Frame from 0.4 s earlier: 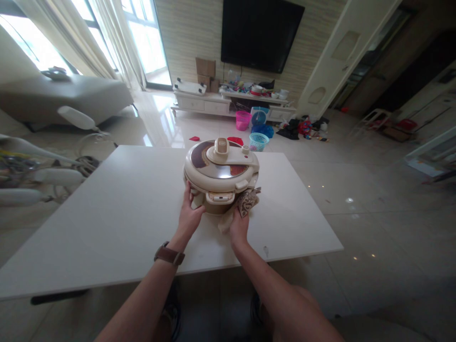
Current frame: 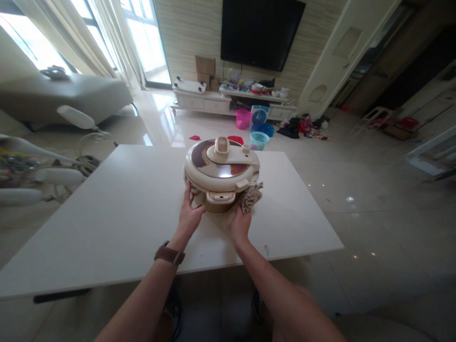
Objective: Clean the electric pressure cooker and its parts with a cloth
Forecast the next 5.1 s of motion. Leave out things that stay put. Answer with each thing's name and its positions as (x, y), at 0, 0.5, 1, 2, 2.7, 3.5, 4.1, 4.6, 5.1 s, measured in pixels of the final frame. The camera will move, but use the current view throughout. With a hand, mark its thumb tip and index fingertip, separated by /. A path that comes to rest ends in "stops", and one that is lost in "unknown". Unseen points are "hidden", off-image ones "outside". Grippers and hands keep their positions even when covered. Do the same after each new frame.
beige cloth with brown pattern: (247, 200) (253, 194) (246, 201) (234, 213) (245, 203) (248, 201) (249, 199) (252, 196) (260, 193)
left hand: (205, 208)/(189, 179) (205, 208)/(189, 179) (203, 208)/(189, 179) (202, 206)/(191, 178) (198, 201)/(191, 179) (200, 202)/(190, 178) stops
right hand: (238, 203)/(239, 197) (245, 195)/(246, 191) unknown

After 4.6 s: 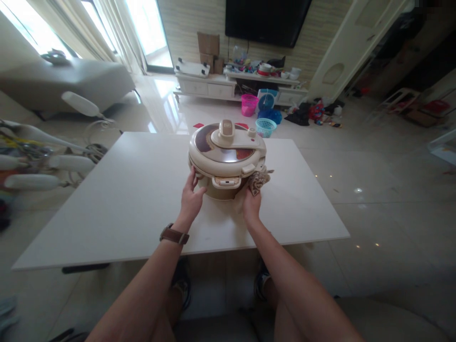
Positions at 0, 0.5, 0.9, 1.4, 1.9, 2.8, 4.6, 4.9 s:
cream and brown electric pressure cooker: (227, 160) (227, 161) (224, 163) (217, 164) (215, 167) (220, 164) (209, 178) (212, 177)
beige cloth with brown pattern: (256, 183) (266, 180) (268, 160) (257, 141) (253, 151) (273, 204) stops
left hand: (206, 189)/(195, 164) (207, 188)/(195, 165) (205, 187)/(193, 164) (195, 188)/(189, 168) (205, 192)/(209, 186) (239, 181)/(242, 187) (198, 208)/(183, 182) (206, 206)/(189, 178)
right hand: (247, 186)/(248, 181) (262, 180)/(263, 176) (251, 182)/(254, 166) (248, 163)/(245, 143) (244, 171)/(239, 151) (294, 199)/(299, 200) (231, 190)/(232, 201) (233, 194)/(233, 203)

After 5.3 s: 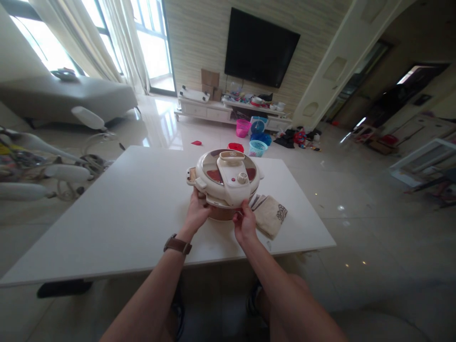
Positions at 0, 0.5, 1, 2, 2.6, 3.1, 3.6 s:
left hand: (217, 206)/(203, 182) (224, 198)/(207, 176) stops
right hand: (243, 196)/(240, 207) (247, 191)/(245, 199) stops

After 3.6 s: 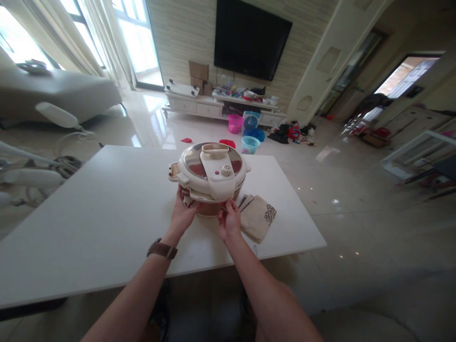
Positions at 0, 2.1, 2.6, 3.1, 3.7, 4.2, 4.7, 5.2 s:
beige cloth with brown pattern: (257, 218) (250, 214) (244, 239) (149, 191) (198, 173) (206, 173) (201, 171) (181, 206)
left hand: (206, 203)/(185, 180) (203, 201)/(197, 191) unknown
right hand: (227, 194)/(225, 202) (256, 217)/(258, 217) (255, 245)/(249, 236) (228, 233)/(233, 226) (213, 288)/(206, 276) (215, 276)/(205, 265) (224, 216)/(225, 202) (226, 206)/(229, 200)

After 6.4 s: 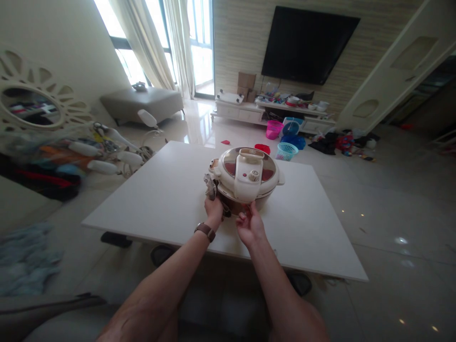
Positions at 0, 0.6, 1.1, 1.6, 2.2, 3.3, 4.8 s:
beige cloth with brown pattern: (214, 193) (218, 204) (222, 210) (227, 213) (219, 206) (216, 198) (191, 185)
left hand: (219, 192)/(220, 192) (222, 202)/(222, 200) (225, 208)/(225, 206) (225, 205)/(223, 204) (219, 201)/(218, 200) (221, 198)/(222, 196) (190, 182)/(192, 178)
right hand: (250, 198)/(248, 204) (249, 199)/(250, 205) (249, 198)/(250, 205) (257, 207)/(264, 206) (263, 210)/(268, 208) (262, 211)/(265, 209) (267, 210)/(270, 209)

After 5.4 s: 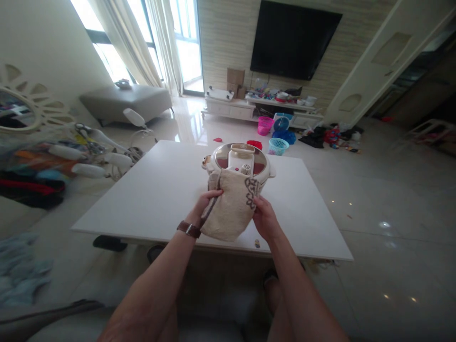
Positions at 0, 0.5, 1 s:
beige cloth with brown pattern: (230, 203) (290, 200) (235, 165)
right hand: (250, 198)/(247, 196) (300, 194)/(303, 189) (233, 174)/(232, 157)

